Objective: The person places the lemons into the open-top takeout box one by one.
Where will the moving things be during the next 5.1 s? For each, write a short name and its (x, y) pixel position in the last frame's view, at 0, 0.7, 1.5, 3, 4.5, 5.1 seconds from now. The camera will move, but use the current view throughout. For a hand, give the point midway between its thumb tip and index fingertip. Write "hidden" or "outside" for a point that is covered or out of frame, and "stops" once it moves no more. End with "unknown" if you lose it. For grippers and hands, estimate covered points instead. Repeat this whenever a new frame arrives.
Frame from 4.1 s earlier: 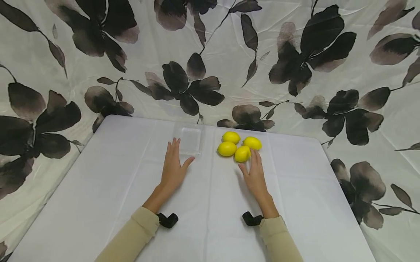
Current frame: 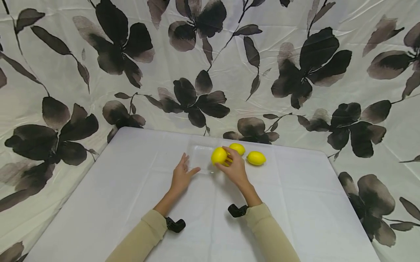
yellow lemon: (219, 156) (205, 158) (200, 164) (206, 164) stops
right hand: (213, 155) (198, 157) (195, 159) (222, 152) (227, 158) (224, 158)

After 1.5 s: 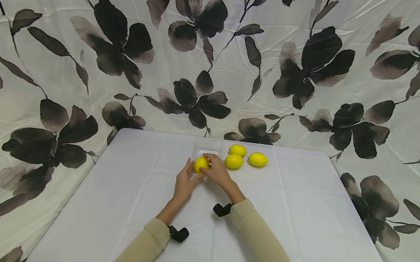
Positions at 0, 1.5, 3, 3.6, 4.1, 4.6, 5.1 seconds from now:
yellow lemon: (234, 162) (234, 162) (232, 161) (230, 161) (234, 159) (233, 153) (224, 150)
right hand: (195, 161) (223, 154) (229, 159) (225, 159) (229, 157) (228, 151) (219, 149)

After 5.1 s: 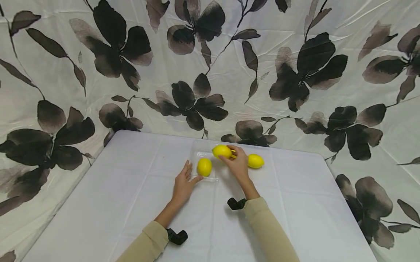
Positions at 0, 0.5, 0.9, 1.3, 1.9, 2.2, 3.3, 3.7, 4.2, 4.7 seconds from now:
yellow lemon: (222, 152) (213, 152) (207, 150) (203, 152) stops
right hand: (217, 151) (208, 150) (202, 147) (197, 149) (199, 152) (202, 151) (226, 146) (233, 146) (245, 151) (247, 156)

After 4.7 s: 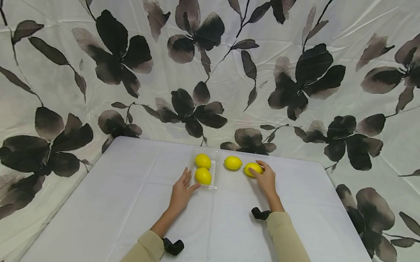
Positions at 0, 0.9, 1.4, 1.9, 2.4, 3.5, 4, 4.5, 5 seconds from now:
yellow lemon: (253, 170) (252, 166) (244, 161) (231, 157) (218, 156) (214, 154) stops
right hand: (246, 164) (244, 161) (237, 156) (223, 153) (211, 151) (214, 150) (229, 152) (229, 157) (227, 161)

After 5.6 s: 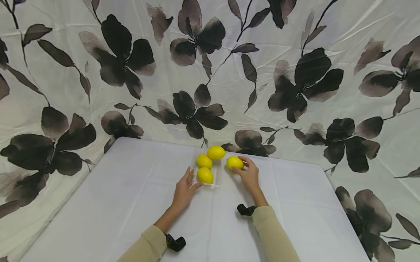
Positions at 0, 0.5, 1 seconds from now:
yellow lemon: (235, 164) (228, 159) (213, 162)
right hand: (229, 161) (223, 157) (209, 159)

